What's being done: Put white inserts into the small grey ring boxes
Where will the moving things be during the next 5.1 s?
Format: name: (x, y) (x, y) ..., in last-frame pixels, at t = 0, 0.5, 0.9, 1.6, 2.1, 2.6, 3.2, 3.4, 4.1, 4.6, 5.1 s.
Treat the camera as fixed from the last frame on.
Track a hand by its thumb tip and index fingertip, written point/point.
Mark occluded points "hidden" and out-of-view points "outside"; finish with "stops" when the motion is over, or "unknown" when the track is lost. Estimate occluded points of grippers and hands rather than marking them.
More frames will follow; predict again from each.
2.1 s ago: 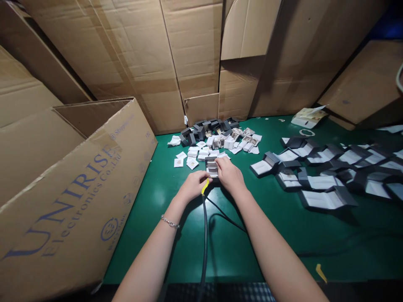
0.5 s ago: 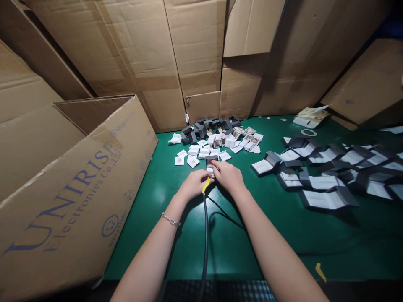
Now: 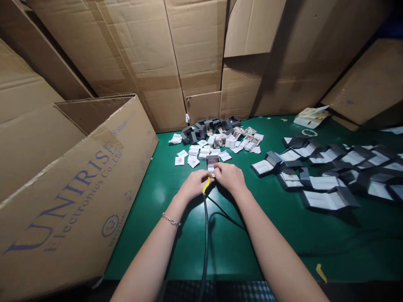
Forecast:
small grey ring box: (212, 165) (212, 167) (211, 165) (203, 167) (214, 168) (214, 156) stops
white ring cushion insert: (205, 153) (205, 153) (205, 153) (201, 145) (215, 150) (219, 164) (209, 164) (209, 165) stops
left hand: (212, 180)/(211, 181) (213, 179)/(212, 180) (214, 179)/(214, 178) (215, 180)/(214, 178) (215, 180)/(217, 173) (218, 178)/(217, 165) (205, 163)/(201, 159) (206, 163)/(202, 159) (207, 163)/(205, 163) (207, 166)/(205, 163) (208, 167)/(205, 163)
right hand: (217, 169)/(215, 167) (221, 165)/(215, 164) (211, 146)/(210, 140) (202, 157)/(199, 148) (212, 152)/(216, 143) (219, 161)/(220, 160) (211, 172)/(217, 155) (208, 173)/(214, 155) (206, 175)/(213, 157) (208, 173)/(216, 154) (208, 172)/(216, 156)

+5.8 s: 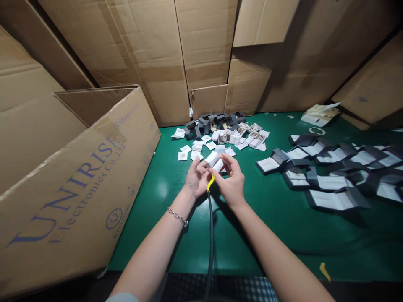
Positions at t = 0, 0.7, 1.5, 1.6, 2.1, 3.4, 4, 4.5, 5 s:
small grey ring box: (220, 151) (220, 151) (220, 151) (220, 151) (220, 151) (215, 161) (216, 160) stops
white ring cushion insert: (215, 162) (211, 165) (211, 166) (211, 166) (213, 167) (224, 161) (225, 167) stops
left hand: (202, 156)/(215, 157) (206, 160)/(218, 161) (206, 161)/(218, 164) (205, 161)/(218, 165) (206, 161)/(219, 165) (220, 175)/(205, 150) (218, 173)/(209, 151) stops
right hand: (212, 169)/(220, 155) (209, 173)/(216, 155) (208, 175)/(215, 156) (208, 175)/(215, 156) (209, 176)/(219, 157) (221, 163)/(232, 154) (217, 168)/(226, 156) (219, 168)/(225, 156) (217, 169)/(223, 157)

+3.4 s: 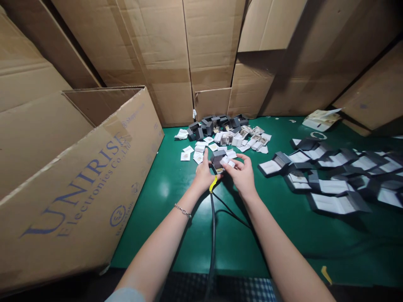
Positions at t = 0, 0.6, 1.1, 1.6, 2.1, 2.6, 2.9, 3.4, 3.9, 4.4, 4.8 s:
white ring cushion insert: (227, 162) (228, 168) (229, 168) (228, 169) (229, 168) (228, 169) (226, 166) (220, 163) stops
left hand: (223, 176)/(208, 151) (221, 174)/(212, 152) (220, 173)/(212, 152) (218, 172)/(213, 153) (221, 173)/(215, 155) (220, 173)/(217, 157) (223, 174)/(211, 155) (224, 171)/(212, 172) (224, 172)/(214, 171) (224, 173)/(214, 171) (221, 168)/(214, 173)
right hand: (224, 164)/(235, 156) (220, 169)/(229, 157) (222, 169)/(228, 157) (220, 170)/(226, 159) (220, 168)/(227, 157) (219, 168)/(227, 157) (222, 164)/(226, 156) (227, 164)/(223, 162) stops

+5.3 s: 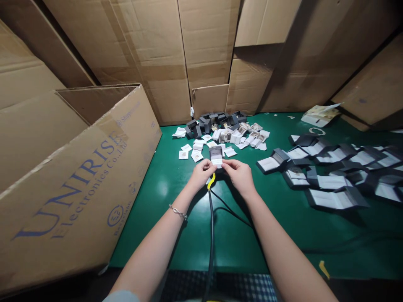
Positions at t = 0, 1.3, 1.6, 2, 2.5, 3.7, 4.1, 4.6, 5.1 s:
small grey ring box: (216, 156) (217, 156) (216, 157) (215, 155) (221, 155) (217, 159) (217, 159) (218, 163) (219, 164)
white ring cushion insert: (217, 162) (218, 161) (218, 162) (218, 161) (221, 161) (218, 164) (218, 164) (220, 171) (221, 173)
left hand: (217, 166)/(211, 170) (219, 165)/(216, 169) (220, 168)/(215, 163) (219, 169)/(216, 159) (217, 160)/(213, 164) (217, 164)/(213, 173) (217, 165)/(213, 173) (218, 162)/(222, 175) (219, 166)/(222, 174)
right hand: (223, 164)/(221, 161) (223, 164)/(223, 161) (222, 164)/(223, 162) (224, 161)/(224, 159) (225, 159)/(225, 157) (219, 162)/(222, 173) (219, 163)/(220, 172) stops

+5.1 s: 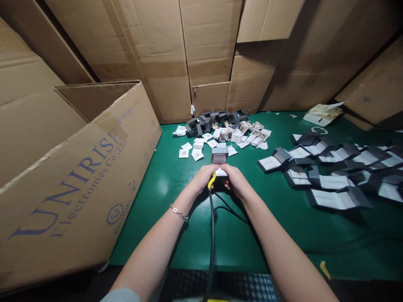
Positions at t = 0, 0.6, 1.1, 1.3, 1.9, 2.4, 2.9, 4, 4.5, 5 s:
small grey ring box: (220, 163) (229, 160) (243, 160) (263, 164) (274, 175) stops
white ring cushion insert: (221, 172) (229, 170) (246, 173) (253, 174) (277, 178) stops
small grey ring box: (194, 128) (194, 128) (194, 128) (194, 128) (194, 128) (189, 126) (220, 159) stops
white folded card insert: (232, 151) (232, 151) (232, 151) (232, 151) (232, 151) (232, 151) (232, 151) (232, 151) (231, 150) (229, 165)
left hand: (219, 165)/(222, 173) (223, 173)/(224, 167) (220, 171)/(224, 168) (219, 169)/(225, 169) (222, 172)/(226, 173) (225, 173)/(227, 176) (196, 158)/(198, 154) (198, 156)/(203, 154) (205, 158)/(208, 162) (205, 158)/(209, 161)
right hand: (219, 165)/(219, 173) (233, 164)/(240, 148) (241, 169)/(234, 159) (259, 174)/(252, 162) (193, 132)/(193, 133) (196, 131)/(189, 130) (223, 174)/(217, 167) (220, 168)/(213, 164) (234, 167)/(225, 157) (227, 167)/(231, 163)

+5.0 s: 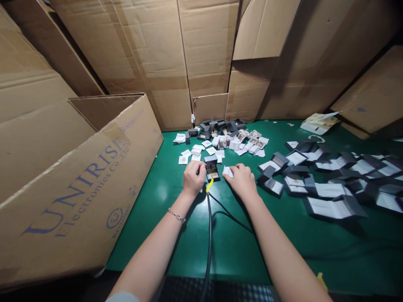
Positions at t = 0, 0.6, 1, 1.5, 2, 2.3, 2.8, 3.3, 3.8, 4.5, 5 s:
small grey ring box: (212, 169) (212, 169) (212, 169) (212, 169) (212, 169) (212, 169) (212, 169) (214, 167) (218, 169) (221, 171) (221, 171)
white folded card insert: (227, 172) (225, 184) (222, 185) (215, 171) (215, 168) (216, 167) (218, 172) (226, 168) (218, 171) (223, 176) (222, 176)
left hand: (203, 165)/(207, 168) (216, 177)/(217, 180) (218, 177)/(219, 176) (212, 167)/(212, 171) (206, 170)/(208, 169) (206, 168)/(208, 167) (211, 174)/(217, 164) (216, 180)/(214, 181) (219, 184)/(219, 183) stops
right hand: (225, 174)/(229, 170) (221, 189)/(226, 182) (225, 177)/(223, 174) (218, 173)/(219, 169) (226, 171)/(221, 172) (226, 171)/(221, 171) (220, 175)/(217, 173) (229, 171)/(225, 169) (226, 172)/(222, 175) (228, 176)/(223, 177) (229, 176)/(225, 179)

